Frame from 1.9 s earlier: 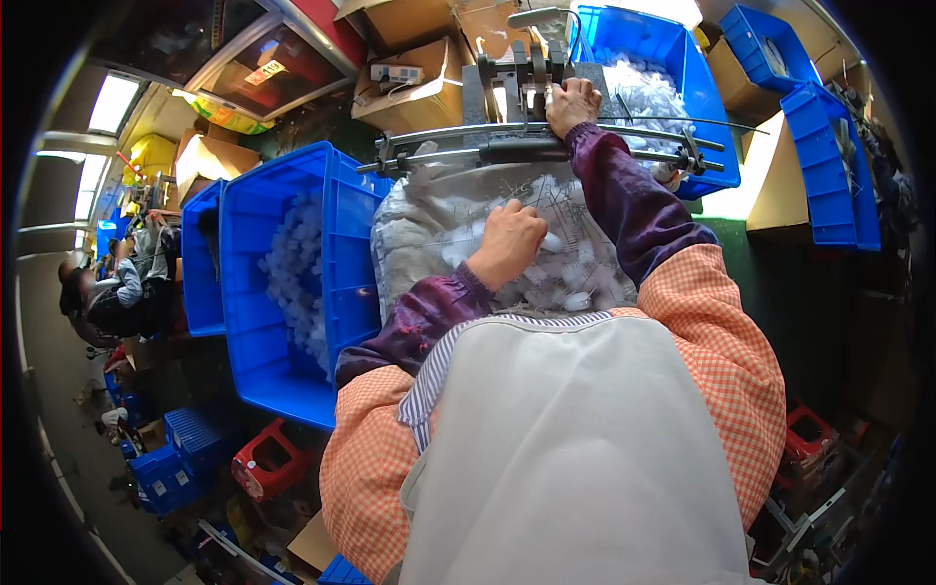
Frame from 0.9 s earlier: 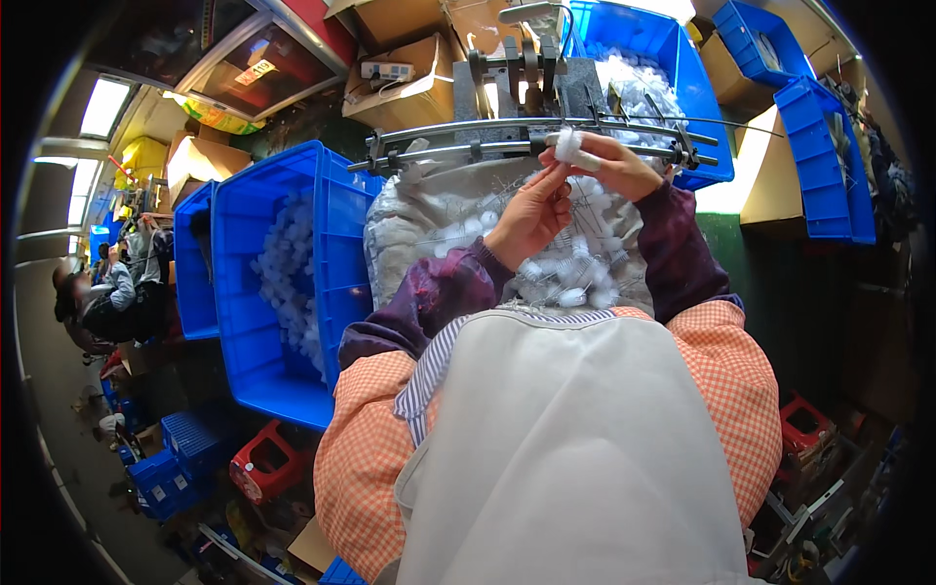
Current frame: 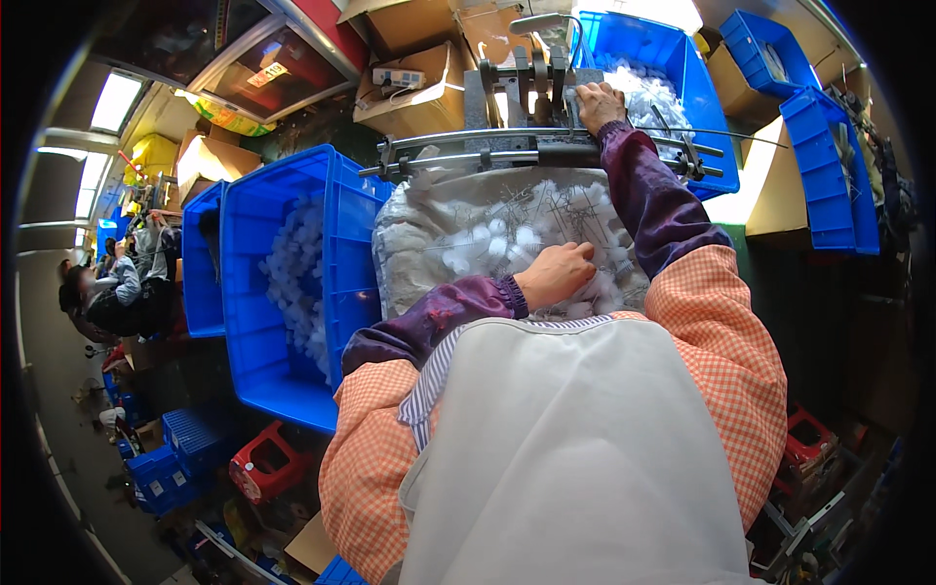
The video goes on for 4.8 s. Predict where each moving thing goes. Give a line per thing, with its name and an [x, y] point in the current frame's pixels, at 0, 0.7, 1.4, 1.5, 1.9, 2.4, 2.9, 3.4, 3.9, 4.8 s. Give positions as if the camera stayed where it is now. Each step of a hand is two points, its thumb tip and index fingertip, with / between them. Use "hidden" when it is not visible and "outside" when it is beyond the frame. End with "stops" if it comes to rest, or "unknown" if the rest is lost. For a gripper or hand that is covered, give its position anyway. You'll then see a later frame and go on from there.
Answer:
white bristle brush on wire stem: hidden [584, 252] [560, 233] [568, 213] [567, 176] [575, 95] [573, 94] stops
left hand: [581, 282]/[585, 276] [576, 266]/[586, 257] [551, 224]/[560, 218] [555, 218]/[564, 212] [557, 186]/[564, 178] [557, 252]/[567, 245] [556, 252]/[557, 250] [561, 243]/[557, 236] [558, 244]/[561, 235] [573, 195]/[558, 172]
right hand: [577, 97]/[578, 91] [587, 109]/[595, 98] [591, 104]/[593, 93] [608, 95]/[609, 89] [586, 128]/[572, 110] [583, 95]/[582, 88] [577, 98]/[578, 91] [573, 93]/[572, 88] stops

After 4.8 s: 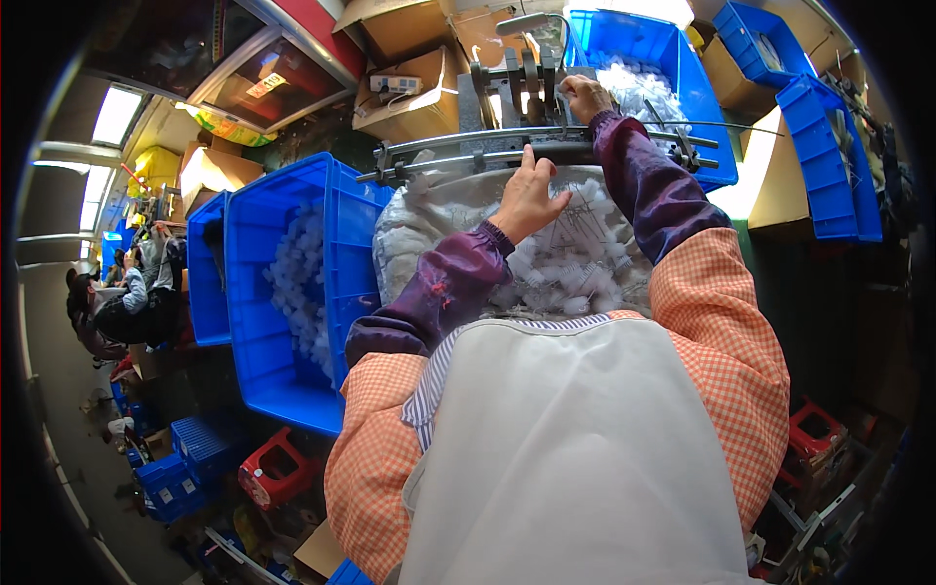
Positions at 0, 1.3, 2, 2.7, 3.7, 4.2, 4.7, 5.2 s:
white bristle brush on wire stem: [560, 89] [571, 96] [570, 94] [564, 92] [550, 102] [579, 92] [579, 93] [588, 110]
right hand: [565, 91]/[562, 87] [574, 97]/[576, 90] [573, 98]/[573, 92] [567, 94]/[567, 89] [549, 106]/[556, 98] [598, 95]/[594, 89] [597, 88]/[593, 85] [613, 111]/[614, 113]

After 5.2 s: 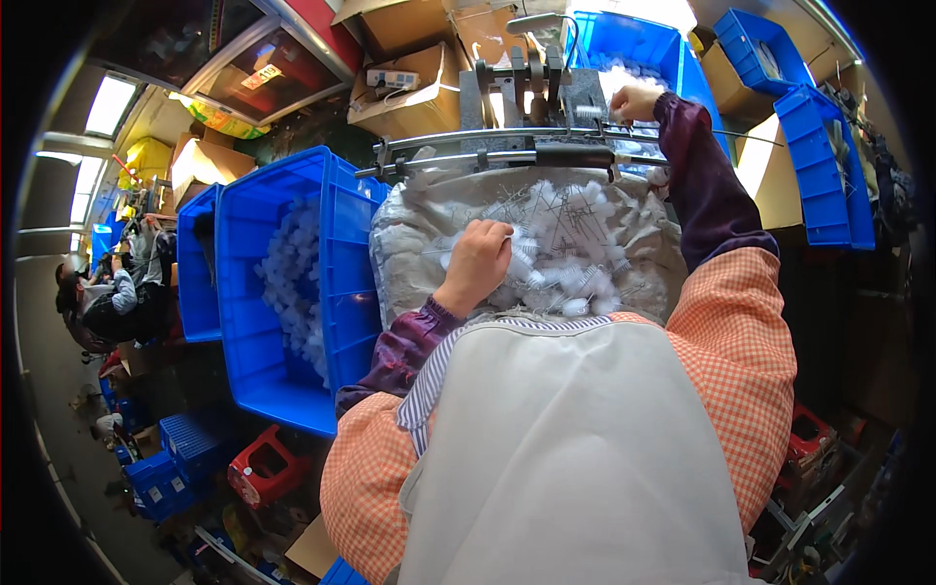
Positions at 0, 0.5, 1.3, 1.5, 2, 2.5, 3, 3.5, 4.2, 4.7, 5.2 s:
white bristle brush on wire stem: [516, 238] [521, 229] [570, 96] [567, 95] [565, 94] [564, 94] [555, 94] [632, 48] hidden hidden hidden
white bristle brush on wire stem: hidden hidden hidden hidden [542, 236] [553, 230] [507, 207] [545, 189] [568, 93] [566, 93] [557, 93]
left hand: [506, 243]/[509, 234] [505, 232]/[511, 222] [530, 259]/[532, 243] [529, 248]/[528, 242] [540, 231]/[540, 224] [551, 238]/[558, 230] [522, 205]/[524, 197] [535, 195]/[533, 186] [515, 252]/[517, 235] [520, 235]/[522, 233] [545, 233]/[553, 223]
right hand: [616, 115]/[617, 117] [620, 109]/[619, 96] [576, 98]/[576, 92] [572, 96]/[573, 90] [571, 95]/[570, 89] [573, 107]/[581, 97] [570, 106]/[574, 98] [631, 62]/[646, 55] [575, 98]/[574, 91] [571, 97]/[573, 88] [567, 106]/[571, 97]

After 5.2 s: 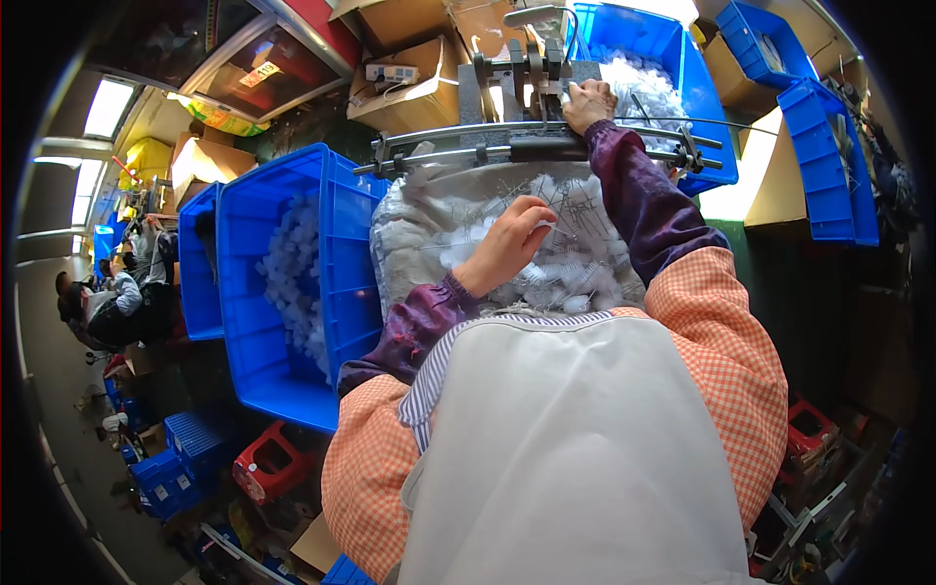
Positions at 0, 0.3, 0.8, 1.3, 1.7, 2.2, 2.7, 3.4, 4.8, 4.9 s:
white bristle brush on wire stem: [556, 88] [551, 94] [619, 39] hidden hidden hidden hidden hidden hidden hidden
white bristle brush on wire stem: [543, 224] [539, 214] [549, 193] [576, 98] [565, 87] [570, 87] [545, 93] [649, 33] hidden hidden
white bristle brush on wire stem: hidden hidden hidden hidden hidden [555, 247] [556, 226] [557, 195] [569, 88] [568, 87]
left hand: [545, 230]/[552, 220] [534, 221]/[542, 206] [544, 201]/[546, 183] [547, 244]/[549, 219] [537, 276]/[539, 272] [550, 259]/[551, 252] [554, 230]/[568, 220] [546, 196]/[546, 184] [526, 248]/[521, 243] [531, 245]/[526, 239]
right hand: [565, 101]/[570, 91] [554, 100]/[559, 91] [631, 60]/[648, 48] [574, 105]/[573, 98] [569, 88]/[570, 83] [579, 95]/[587, 84] [547, 100]/[552, 90] [623, 65]/[633, 44] [580, 97]/[589, 87] [578, 101]/[588, 90]

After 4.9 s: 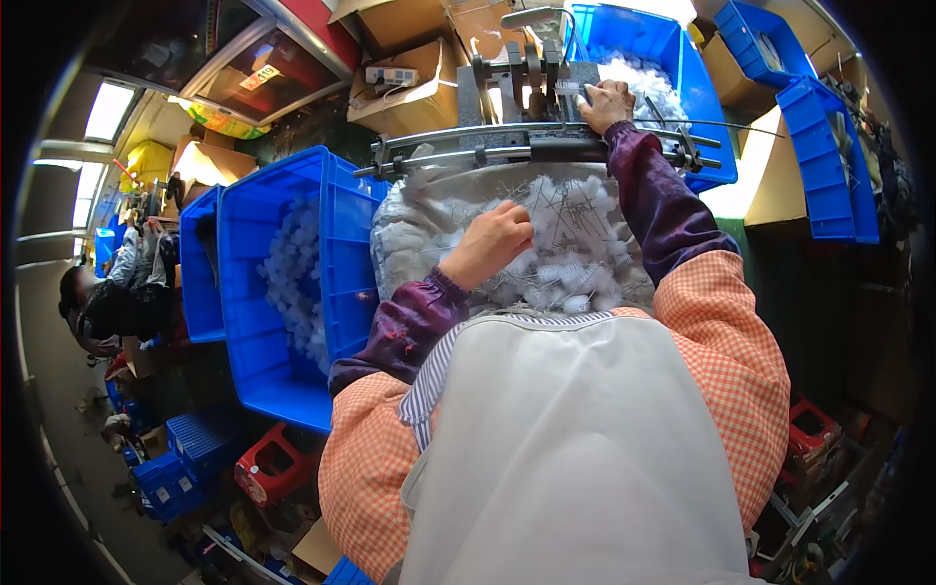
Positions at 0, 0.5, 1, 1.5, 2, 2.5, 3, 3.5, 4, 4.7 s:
white bristle brush on wire stem: [569, 88] [554, 94] [610, 50] hidden hidden hidden hidden hidden hidden hidden
white bristle brush on wire stem: [526, 233] [521, 219] [556, 199] [576, 103] [568, 89] [568, 89] [560, 93] [619, 47] hidden hidden
white bristle brush on wire stem: hidden hidden hidden hidden hidden [550, 266] [550, 259] [540, 203] [573, 104] [567, 89]
left hand: [531, 245]/[526, 240] [543, 226]/[537, 219] [548, 199]/[546, 193] [553, 228]/[545, 210] [533, 274]/[532, 273] [539, 274]/[537, 267] [534, 268]/[560, 246] [544, 215]/[549, 199] [521, 203]/[504, 164] [495, 227]/[491, 214]
right hand: [579, 101]/[589, 91] [555, 102]/[561, 92] [623, 71]/[631, 62] [578, 109]/[574, 100] [569, 89]/[571, 83] [578, 101]/[587, 92] [562, 102]/[568, 92] [632, 73]/[642, 58] [573, 110]/[570, 102] [570, 91]/[571, 84]

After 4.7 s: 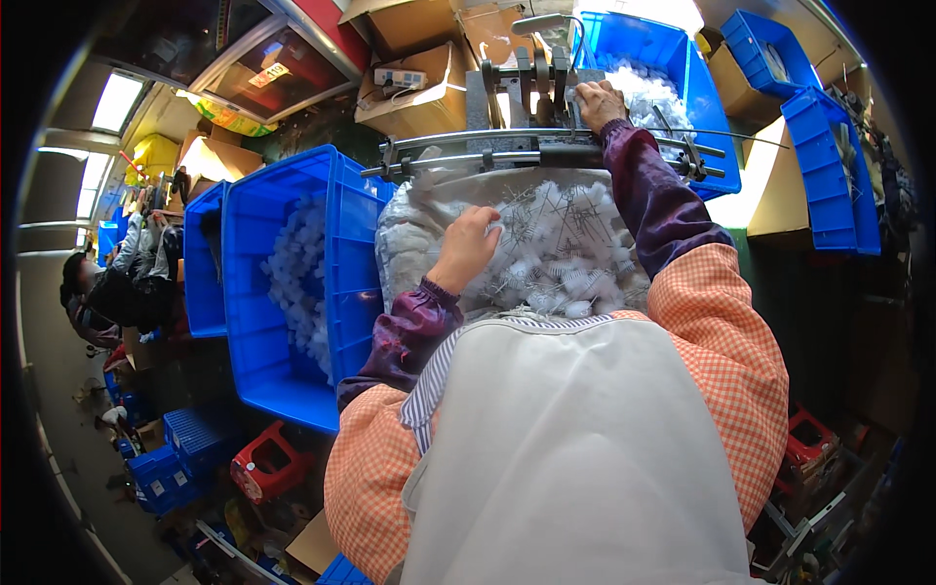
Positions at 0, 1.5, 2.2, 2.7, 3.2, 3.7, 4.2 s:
white bristle brush on wire stem: [572, 95] [602, 95] hidden hidden hidden hidden hidden
white bristle brush on wire stem: [496, 227] [517, 212] [583, 98] [573, 96] [578, 96] [556, 101] [589, 93]
left hand: [498, 231]/[495, 217] [508, 213]/[507, 207] [494, 229]/[485, 203] [488, 233]/[489, 220] [469, 264]/[455, 244] [459, 262]/[457, 246] [459, 247]/[469, 216]
right hand: [575, 97]/[576, 91] [618, 92]/[618, 80] [583, 100]/[584, 94] [577, 97]/[578, 90] [591, 109]/[598, 97] [559, 106]/[564, 98] [615, 95]/[615, 86]

